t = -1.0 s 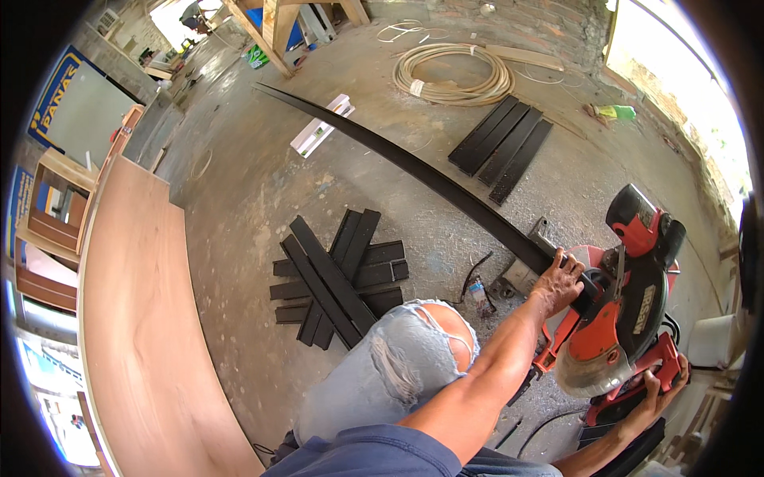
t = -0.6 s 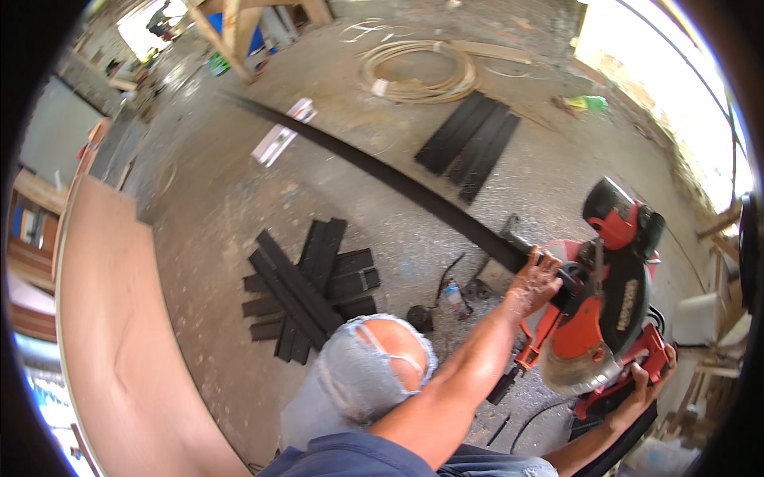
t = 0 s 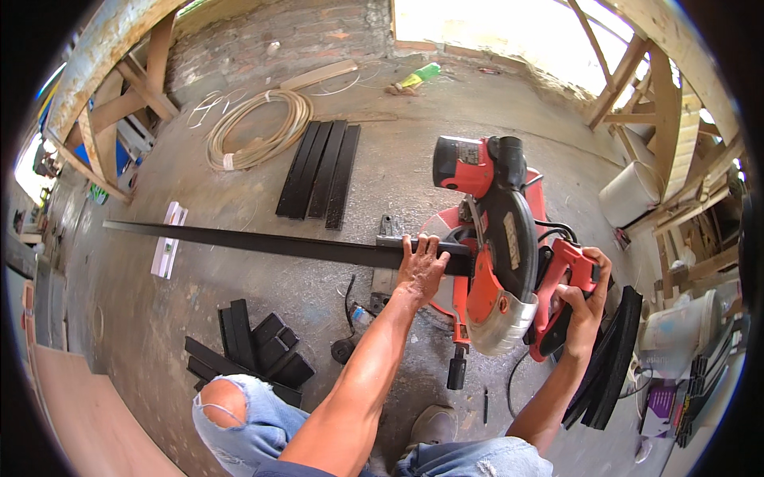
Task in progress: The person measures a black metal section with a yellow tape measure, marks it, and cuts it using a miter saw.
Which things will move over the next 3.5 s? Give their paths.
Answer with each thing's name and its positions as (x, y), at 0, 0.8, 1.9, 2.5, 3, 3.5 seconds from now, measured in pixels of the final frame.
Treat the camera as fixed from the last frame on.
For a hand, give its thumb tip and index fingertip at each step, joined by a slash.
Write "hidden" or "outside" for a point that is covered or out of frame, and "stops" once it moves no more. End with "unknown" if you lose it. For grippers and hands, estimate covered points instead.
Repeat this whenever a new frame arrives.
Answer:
long black metal section: (334, 250) (337, 251) (338, 251) (345, 251) (350, 251) (342, 249)
red and black miter saw: (504, 248) (507, 247) (511, 255) (524, 255) (531, 255) (539, 259)
left hand: (439, 275)/(442, 256) (436, 276)/(435, 255) (430, 275)/(431, 255) (415, 271)/(422, 252) stops
right hand: (565, 287)/(588, 249) (558, 286)/(580, 250) (552, 282)/(577, 249) (545, 282)/(567, 246) (546, 284)/(568, 247) (585, 254)/(567, 242)

